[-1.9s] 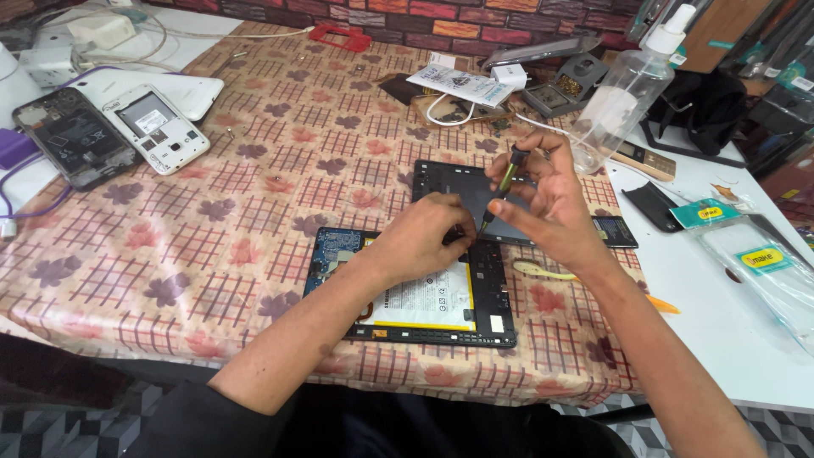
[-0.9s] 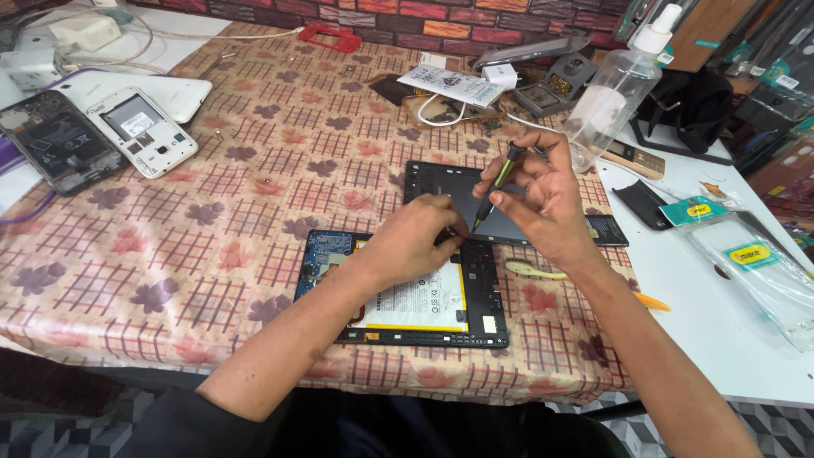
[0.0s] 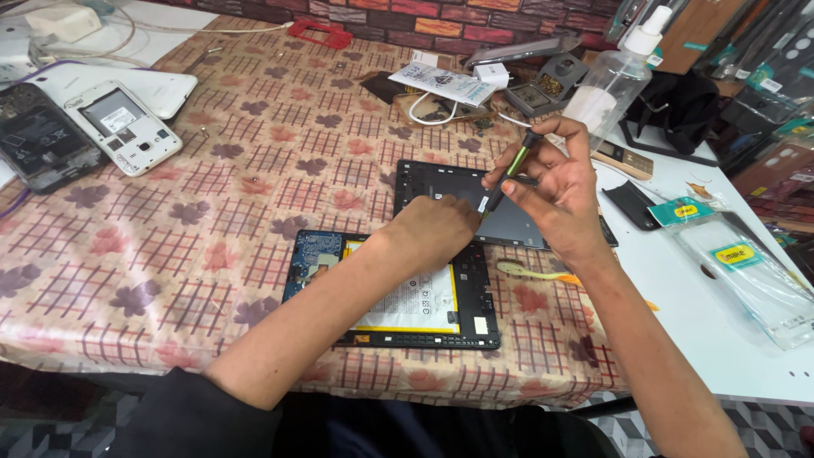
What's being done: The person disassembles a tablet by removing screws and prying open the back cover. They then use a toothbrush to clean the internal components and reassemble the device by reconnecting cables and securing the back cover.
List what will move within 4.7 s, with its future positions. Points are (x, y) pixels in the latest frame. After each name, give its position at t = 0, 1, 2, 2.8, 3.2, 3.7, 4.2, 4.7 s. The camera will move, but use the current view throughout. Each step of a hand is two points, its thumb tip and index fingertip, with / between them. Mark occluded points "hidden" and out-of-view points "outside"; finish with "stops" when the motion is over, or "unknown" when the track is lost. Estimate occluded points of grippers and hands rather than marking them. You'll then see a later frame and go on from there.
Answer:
black and green precision screwdriver: (507, 177) (492, 230) (495, 234) (497, 240) (496, 240) (491, 237) (490, 242) (492, 244)
left hand: (451, 238)/(462, 224) (448, 214)/(439, 203) (459, 265)/(464, 255) (456, 278)/(461, 261) (456, 277)/(463, 261) (457, 278)/(462, 261) (455, 277)/(462, 262) (459, 286)/(463, 267)
right hand: (503, 185)/(535, 132) (490, 239)/(504, 176) (488, 245)/(517, 187) (483, 259)/(522, 194) (484, 255)/(523, 193) (490, 247)/(516, 191) (493, 253)/(517, 200) (501, 250)/(519, 200)

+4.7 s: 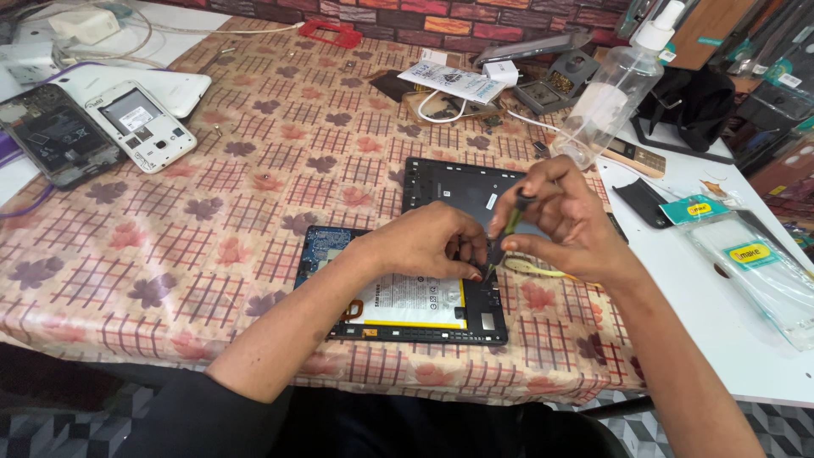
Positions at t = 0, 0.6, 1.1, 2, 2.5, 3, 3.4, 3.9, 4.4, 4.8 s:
black and green precision screwdriver: (505, 238) (508, 232) (508, 227) (541, 206) (530, 272) (501, 278) (498, 281) (498, 279) (497, 292) (498, 292)
left hand: (471, 280)/(475, 261) (471, 277)/(480, 269) (471, 277)/(480, 270) (476, 264)/(471, 253) (453, 205)/(457, 201) (464, 221)/(466, 202) (472, 250)/(479, 236) (471, 259)/(479, 242) (459, 309)/(466, 294) (461, 324)/(473, 310)
right hand: (514, 245)/(533, 194) (516, 257)/(533, 194) (509, 243)/(534, 184) (544, 212)/(587, 155) (537, 281)/(556, 219) (509, 289)/(529, 235) (506, 289)/(529, 235) (510, 291)/(530, 238) (506, 299)/(530, 257) (514, 295)/(531, 261)

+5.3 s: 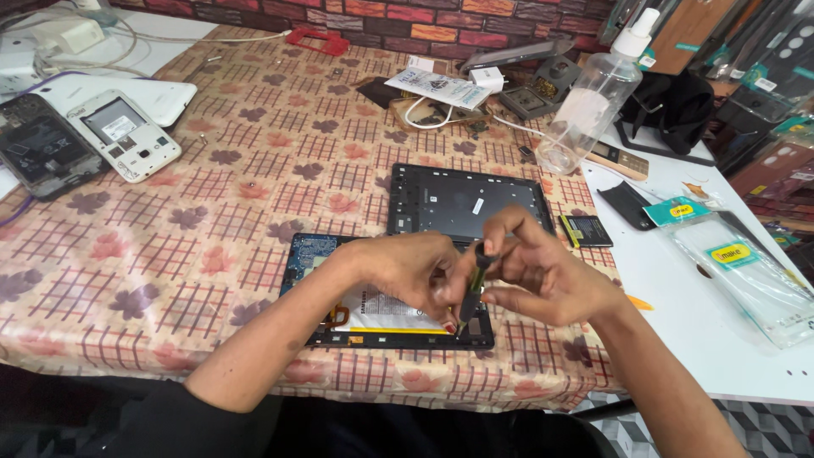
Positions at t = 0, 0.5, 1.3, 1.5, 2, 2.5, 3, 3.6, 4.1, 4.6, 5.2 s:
black and green precision screwdriver: (473, 290) (475, 294) (514, 284) (508, 288) (505, 290) (505, 290) (503, 287) (484, 287) (483, 286) (484, 296) (480, 286)
left hand: (445, 328)/(456, 319) (446, 341)/(447, 322) (450, 346)/(452, 332) (449, 346)/(452, 331) (449, 346)/(452, 334) (447, 346)/(454, 334) (455, 338)/(460, 330) (451, 323)/(456, 316) (451, 323)/(456, 315) (447, 331)/(449, 320) (452, 343)/(454, 328)
right hand: (489, 300)/(492, 254) (492, 309)/(505, 255) (531, 294)/(534, 239) (523, 296)/(527, 244) (518, 300)/(523, 246) (517, 299)/(520, 245) (515, 299)/(521, 242) (494, 293)/(508, 240) (493, 294)/(508, 242) (499, 304)/(505, 258) (489, 295)/(506, 243)

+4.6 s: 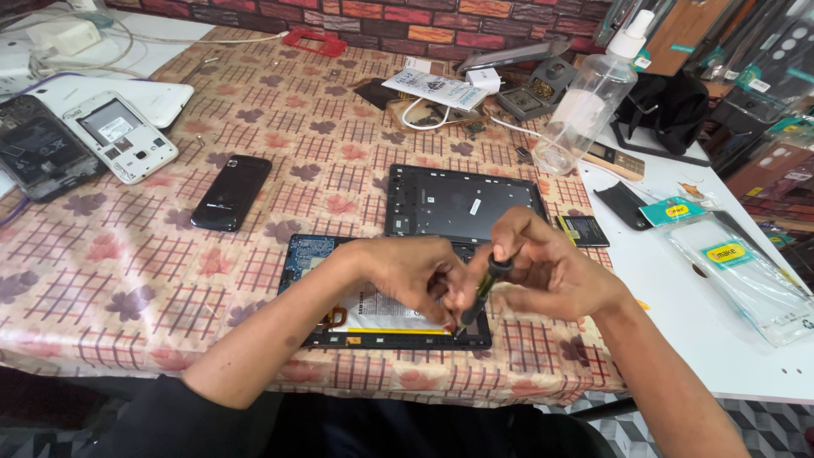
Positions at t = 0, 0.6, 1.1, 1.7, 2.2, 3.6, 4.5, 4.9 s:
black and green precision screwdriver: (481, 296) (477, 286) (524, 279) (507, 288) (506, 290) (500, 302) (500, 294) (503, 290)
left hand: (445, 331)/(447, 320) (449, 344)/(452, 328) (447, 344)/(452, 331) (456, 315)/(461, 304) (442, 222)/(439, 212) (467, 342)/(479, 323) (466, 341)/(476, 326) (467, 343)/(482, 332)
right hand: (496, 303)/(502, 258) (486, 295)/(503, 243) (538, 286)/(556, 232) (522, 297)/(526, 249) (519, 300)/(527, 253) (515, 318)/(527, 274) (512, 295)/(523, 258) (512, 302)/(523, 253)

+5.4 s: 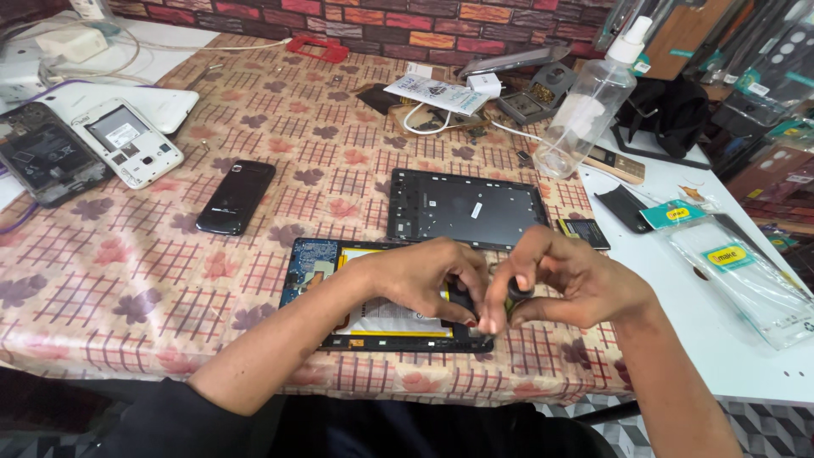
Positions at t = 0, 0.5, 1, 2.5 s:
black and green precision screwdriver: (510, 305) (501, 292) (513, 299) (463, 173)
left hand: (464, 327)/(481, 315) (464, 271)/(473, 264) (437, 212)/(439, 204) (411, 222)/(418, 218)
right hand: (511, 320)/(525, 280) (500, 312)/(520, 258) (520, 319)/(534, 276) (459, 180)/(487, 134)

